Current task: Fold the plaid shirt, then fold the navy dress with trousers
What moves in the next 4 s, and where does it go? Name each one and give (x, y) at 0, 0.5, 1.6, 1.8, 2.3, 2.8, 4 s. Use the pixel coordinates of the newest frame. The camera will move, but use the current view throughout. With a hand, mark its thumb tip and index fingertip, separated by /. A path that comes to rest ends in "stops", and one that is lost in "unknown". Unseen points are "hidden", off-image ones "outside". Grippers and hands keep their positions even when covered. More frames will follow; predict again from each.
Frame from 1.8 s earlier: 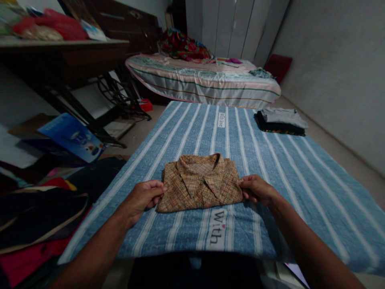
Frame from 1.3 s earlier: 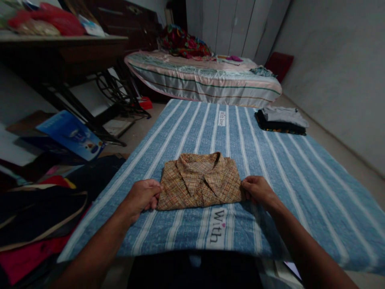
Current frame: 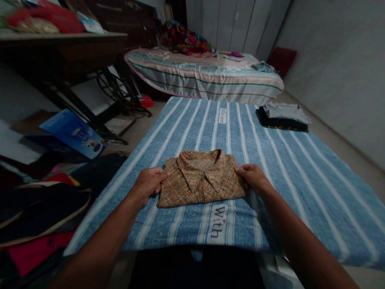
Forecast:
left hand: (173, 173)/(166, 179) (169, 190)/(163, 192) (165, 202)/(162, 191) (166, 202)/(162, 192) (174, 204)/(177, 197) (198, 204)/(202, 198) (199, 197)/(202, 193)
right hand: (234, 168)/(241, 175) (240, 182)/(246, 186) (243, 192)/(245, 183) (243, 192)/(245, 185) (236, 196)/(234, 194) (214, 199)/(210, 196) (204, 197)/(209, 199)

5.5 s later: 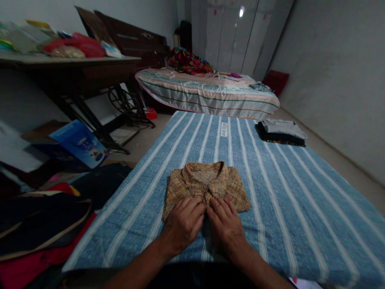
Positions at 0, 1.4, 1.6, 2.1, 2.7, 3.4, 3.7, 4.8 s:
left hand: (201, 215)/(207, 210) (207, 219)/(209, 223) (207, 220)/(209, 223) (205, 222)/(210, 224) (202, 224)/(208, 223) (203, 192)/(212, 182) (203, 191)/(214, 190) (205, 194)/(208, 197)
right hand: (215, 220)/(206, 210) (224, 227)/(216, 223) (224, 228)/(216, 223) (224, 226)/(214, 222) (215, 212)/(211, 211) (215, 192)/(214, 186) (216, 192)/(212, 189) (210, 196)/(212, 195)

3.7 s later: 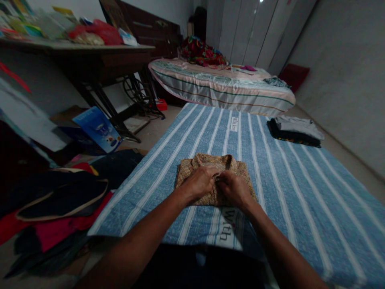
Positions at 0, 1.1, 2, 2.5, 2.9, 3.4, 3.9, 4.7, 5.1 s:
left hand: (211, 180)/(221, 180) (212, 183)/(215, 186) (211, 184)/(213, 186) (211, 185)/(212, 187) (210, 184)/(213, 186) (211, 182)/(212, 185) (211, 181)/(211, 184) (211, 182)/(213, 183) (211, 180)/(215, 180)

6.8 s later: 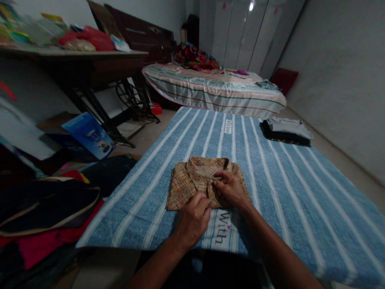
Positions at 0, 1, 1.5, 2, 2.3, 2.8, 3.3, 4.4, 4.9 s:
brown plaid shirt: (208, 185) (208, 184) (207, 184) (206, 184) (207, 184) (207, 186) (206, 185) (204, 182) (207, 168)
left hand: (208, 208)/(212, 210) (201, 180)/(195, 188) (197, 195)/(193, 207) (212, 199)/(207, 189) (187, 187)/(185, 186) (175, 177)/(172, 179) (183, 177)/(179, 177) (185, 173)/(183, 171) unknown
right hand: (214, 182)/(214, 177) (218, 183)/(219, 170) (226, 182)/(229, 168) (235, 183)/(235, 174) (250, 179)/(249, 176) (237, 177)/(237, 180) (236, 181)/(240, 184) (231, 174)/(232, 176) (232, 178)/(230, 176)

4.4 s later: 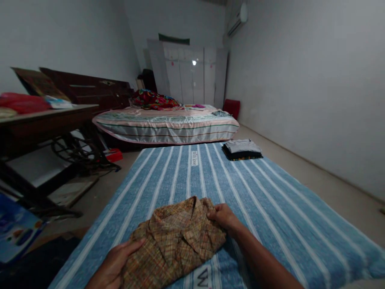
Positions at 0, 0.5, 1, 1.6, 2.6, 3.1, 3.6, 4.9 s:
brown plaid shirt: (176, 245) (177, 224) (176, 236) (180, 244) (182, 243) (183, 241) (183, 240) (176, 233)
right hand: (207, 217)/(208, 219) (209, 221)/(207, 220) (209, 223)/(209, 220) (208, 218)/(211, 223) (211, 223)/(212, 223) (212, 223)/(213, 223) (210, 223)/(212, 223) (204, 218)/(206, 220)

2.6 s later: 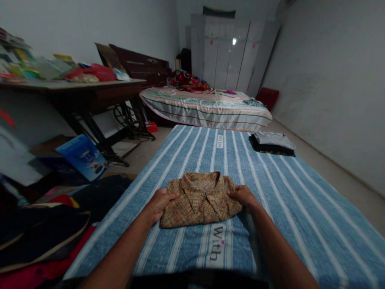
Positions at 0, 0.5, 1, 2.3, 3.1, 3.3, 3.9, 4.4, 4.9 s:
brown plaid shirt: (201, 201) (202, 199) (201, 199) (195, 195) (207, 169) (225, 159) (271, 129) (270, 138) (266, 139)
right hand: (227, 194)/(228, 194) (228, 194)/(229, 195) (227, 194)/(228, 195) (223, 187)/(224, 190) (239, 166)/(238, 169) (263, 144)/(261, 145) (293, 124)/(291, 122) (290, 136)/(291, 136) (272, 131)/(275, 132)

